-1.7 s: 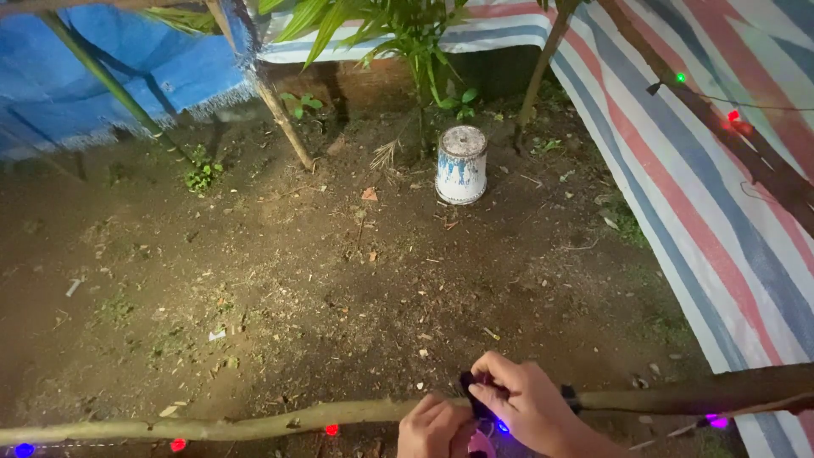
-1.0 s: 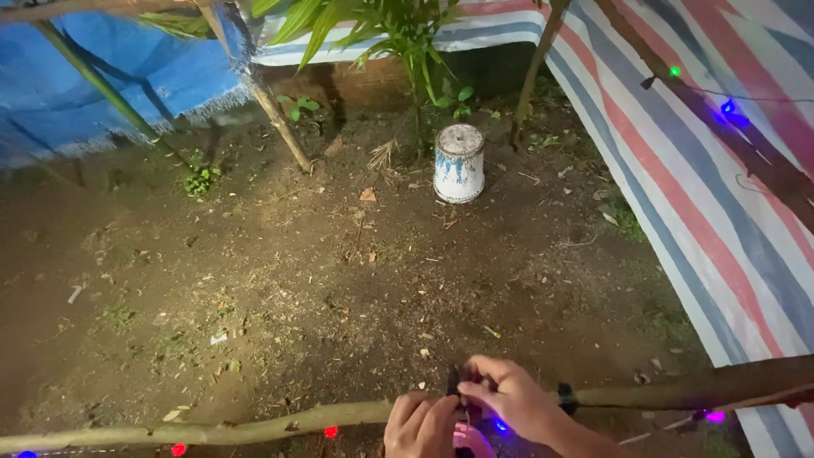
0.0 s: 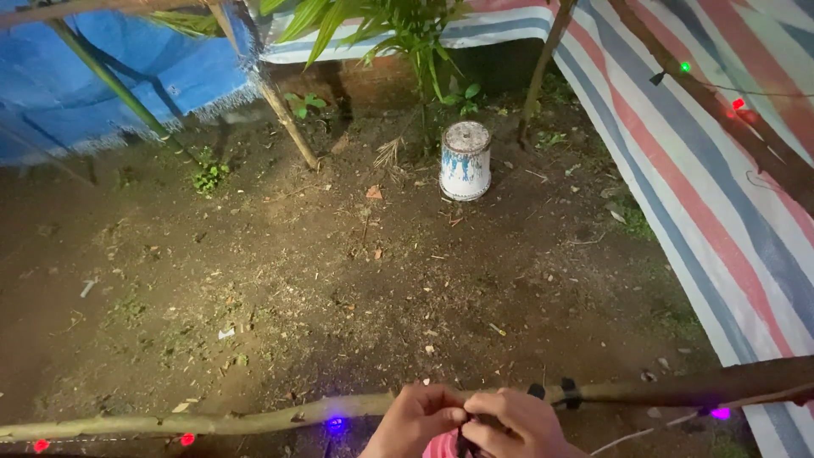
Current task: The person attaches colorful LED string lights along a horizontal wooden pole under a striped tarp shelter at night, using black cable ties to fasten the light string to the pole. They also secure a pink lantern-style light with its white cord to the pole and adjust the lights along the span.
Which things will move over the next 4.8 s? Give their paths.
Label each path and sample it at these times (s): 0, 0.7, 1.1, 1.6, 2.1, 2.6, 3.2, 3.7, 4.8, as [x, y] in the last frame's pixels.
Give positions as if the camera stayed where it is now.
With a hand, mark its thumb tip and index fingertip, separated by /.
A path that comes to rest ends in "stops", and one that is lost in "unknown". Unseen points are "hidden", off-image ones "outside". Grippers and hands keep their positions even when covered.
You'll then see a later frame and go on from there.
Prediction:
pink lantern light with white cord: [446, 448] [477, 441] [474, 438] [464, 438] [451, 446] [451, 447] [451, 448] [449, 442] [482, 440]
black fastening strip: [471, 421] [469, 406] [469, 383] [482, 405] [470, 425] [473, 424] [477, 425] [477, 424] [498, 414]
left hand: [461, 422]/[470, 417] [471, 418]/[464, 421] [461, 405]/[460, 400] [447, 401]/[449, 398] [453, 420]/[463, 424] [460, 410]/[474, 413] [469, 417]/[480, 418] [462, 416]/[479, 414] [470, 431]/[489, 411]
right hand: [472, 429]/[473, 407] [474, 404]/[469, 402] [459, 398]/[462, 402] [480, 426]/[479, 394] [478, 427]/[480, 418] [471, 437]/[480, 434] [486, 439]/[486, 436] [489, 431]/[481, 408] [496, 413]/[501, 410]

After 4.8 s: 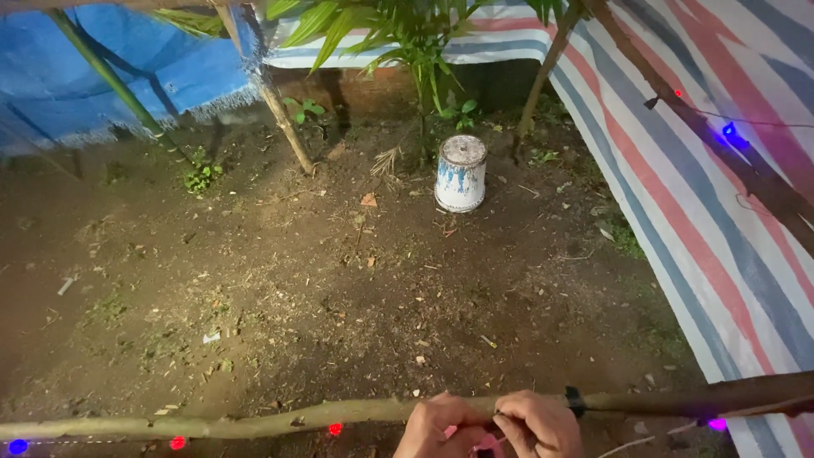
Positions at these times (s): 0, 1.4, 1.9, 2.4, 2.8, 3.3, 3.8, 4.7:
pink lantern light with white cord: [485, 447] [485, 452] [480, 450] [448, 456] outside outside outside outside
black fastening strip: [500, 421] [485, 415] [495, 416] [472, 440] [476, 442] [487, 439] [495, 424] [481, 431]
left hand: [472, 438]/[491, 418] [480, 421]/[474, 419] [468, 417]/[468, 413] [457, 439]/[472, 437] [465, 442]/[473, 446] [477, 453]/[473, 453] [487, 437]/[474, 439] [478, 422]/[473, 422]
right hand: [497, 420]/[503, 417] [481, 409]/[483, 412] [478, 438]/[480, 389] [481, 444]/[474, 436] [480, 439]/[483, 445] [485, 442]/[498, 444] [488, 432]/[482, 421] [489, 450]/[476, 429]

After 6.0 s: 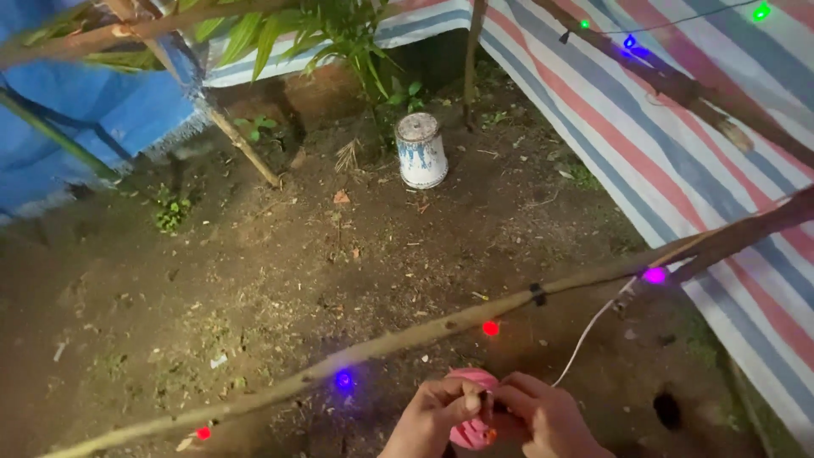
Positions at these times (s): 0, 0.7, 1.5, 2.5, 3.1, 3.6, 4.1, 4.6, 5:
pink lantern light with white cord: [472, 413] outside outside outside [552, 436] [584, 431] [600, 420] [562, 368] [578, 393]
black fastening strip: [491, 403] outside [567, 445] [553, 427] [584, 417] [612, 378] [620, 367] [612, 371] [606, 368]
left hand: [480, 401]/[484, 413] [543, 444]/[537, 440] [545, 434]/[547, 449] [549, 435]/[550, 445] [488, 397]/[506, 404] [559, 417]/[552, 401] [574, 386]/[570, 375] [561, 375]/[567, 365] [555, 365]/[555, 353]
right hand: [509, 427]/[490, 408] outside outside/[556, 450] [567, 449]/[547, 430] [586, 420]/[582, 416] [596, 385]/[599, 384] [602, 378]/[605, 376] [605, 379]/[596, 370] [592, 367]/[591, 369]

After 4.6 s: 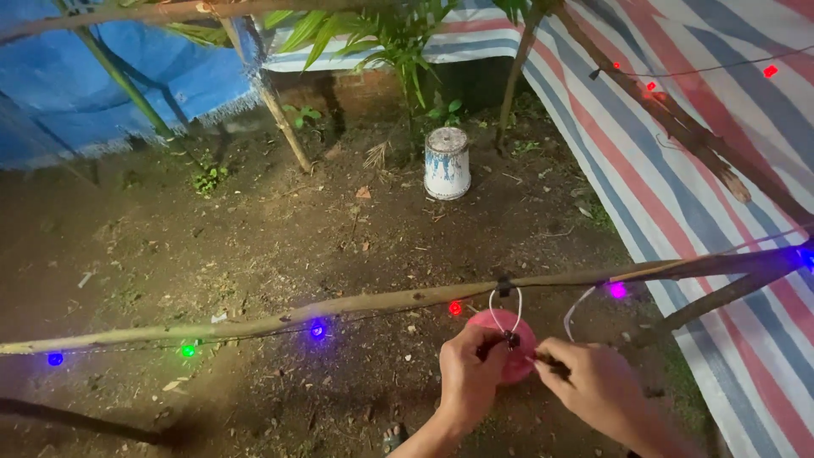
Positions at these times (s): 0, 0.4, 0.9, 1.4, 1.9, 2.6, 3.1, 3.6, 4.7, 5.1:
pink lantern light with white cord: [506, 349] [515, 374] [515, 371] [525, 370] [519, 334] [543, 382] [534, 416] [543, 431] [553, 439] [551, 441]
black fastening strip: [552, 364] [547, 359] [546, 331] [568, 303] [554, 306] [591, 305] [596, 344] [591, 385] [662, 419] [661, 425]
left hand: [502, 351]/[509, 343] [500, 343]/[503, 335] [508, 337]/[509, 330] [515, 335]/[520, 324] [514, 288]/[522, 283] [543, 334]/[524, 290] [541, 343]/[547, 325] [528, 363]/[520, 337] [546, 390]/[560, 351] [542, 393]/[561, 362]
right hand: [544, 369]/[539, 361] [534, 356]/[533, 357] [531, 347]/[525, 329] [539, 304]/[538, 316] [553, 301]/[547, 284] [565, 309]/[555, 316] [572, 347]/[564, 339] [568, 382]/[559, 364] [632, 424]/[619, 409] [629, 441]/[614, 430]

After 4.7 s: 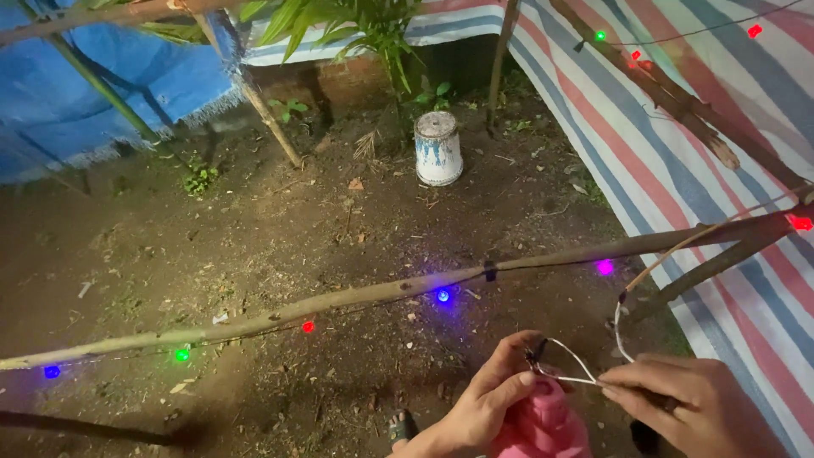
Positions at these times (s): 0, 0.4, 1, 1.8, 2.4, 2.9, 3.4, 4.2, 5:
pink lantern light with white cord: [541, 422] [539, 424] [543, 422] [525, 440] [495, 408] [374, 370] [370, 370] [380, 345] [385, 335]
black fastening strip: [649, 397] [649, 403] [638, 431] [606, 402] [500, 362] [428, 330] [422, 313] hidden hidden
left hand: [530, 375]/[544, 335] [527, 378]/[547, 346] [536, 400]/[525, 392] [537, 425]/[555, 422] [484, 412]/[505, 402] [393, 365]/[391, 375] [375, 327]/[378, 335] [376, 315]/[378, 316] [380, 313]/[384, 307]
right hand: [620, 404]/[606, 390] [618, 420]/[602, 410] [606, 441]/[594, 445] [583, 398]/[577, 403] [501, 363]/[504, 362] [429, 333]/[431, 331] [427, 314]/[427, 309] [417, 284]/[417, 285] [421, 293]/[426, 293]

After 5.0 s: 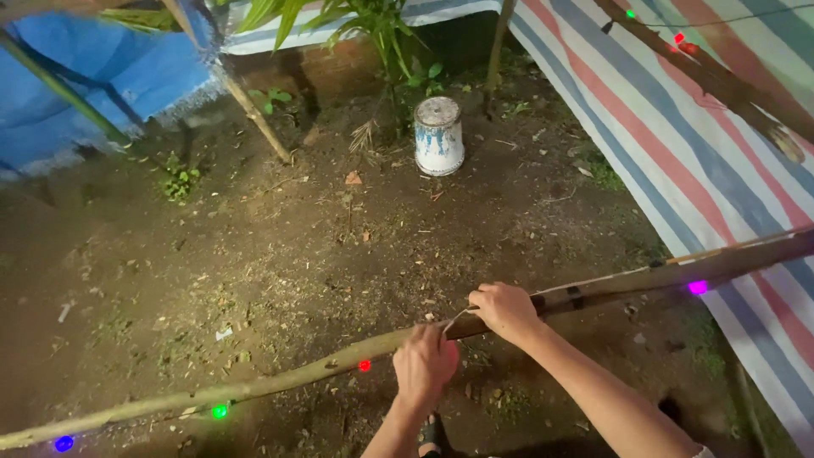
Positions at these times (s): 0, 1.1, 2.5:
pink lantern light with white cord: [446, 360] [487, 367] [444, 351]
left hand: [441, 338]/[443, 330] [478, 361]/[470, 346] [460, 361]/[442, 337]
right hand: [477, 310]/[483, 309] [486, 323]/[483, 318] [603, 365]/[591, 356]

